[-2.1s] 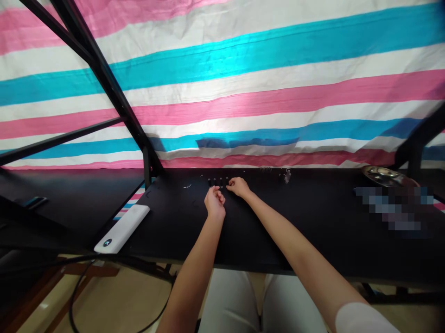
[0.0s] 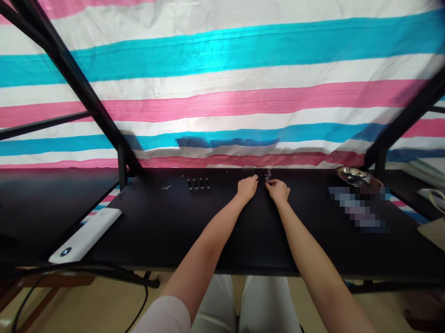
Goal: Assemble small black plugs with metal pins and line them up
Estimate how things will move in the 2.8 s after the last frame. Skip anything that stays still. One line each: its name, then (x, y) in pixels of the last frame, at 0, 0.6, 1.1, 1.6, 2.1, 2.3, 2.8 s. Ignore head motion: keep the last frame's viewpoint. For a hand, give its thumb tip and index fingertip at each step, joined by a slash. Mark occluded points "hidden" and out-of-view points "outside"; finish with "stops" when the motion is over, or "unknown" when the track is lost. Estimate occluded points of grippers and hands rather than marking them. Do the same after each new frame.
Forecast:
small black plug: (267, 181) (255, 184) (244, 190) (244, 191) (242, 193) (241, 195) (238, 196)
thin metal pin: (259, 178) (232, 187) (234, 188) (235, 190) (234, 192) (236, 193) (235, 196)
left hand: (258, 182)/(260, 178) (230, 190)/(228, 191) (232, 191)/(230, 191) (232, 192)/(230, 191) (234, 195)/(233, 192) (235, 195)/(233, 192) (237, 196)/(236, 193)
right hand: (267, 183)/(269, 183) (256, 189)/(257, 190) (247, 193)/(248, 194) (248, 193)/(248, 194) (242, 195)/(242, 195) (241, 196)/(241, 196) (234, 197)/(237, 199)

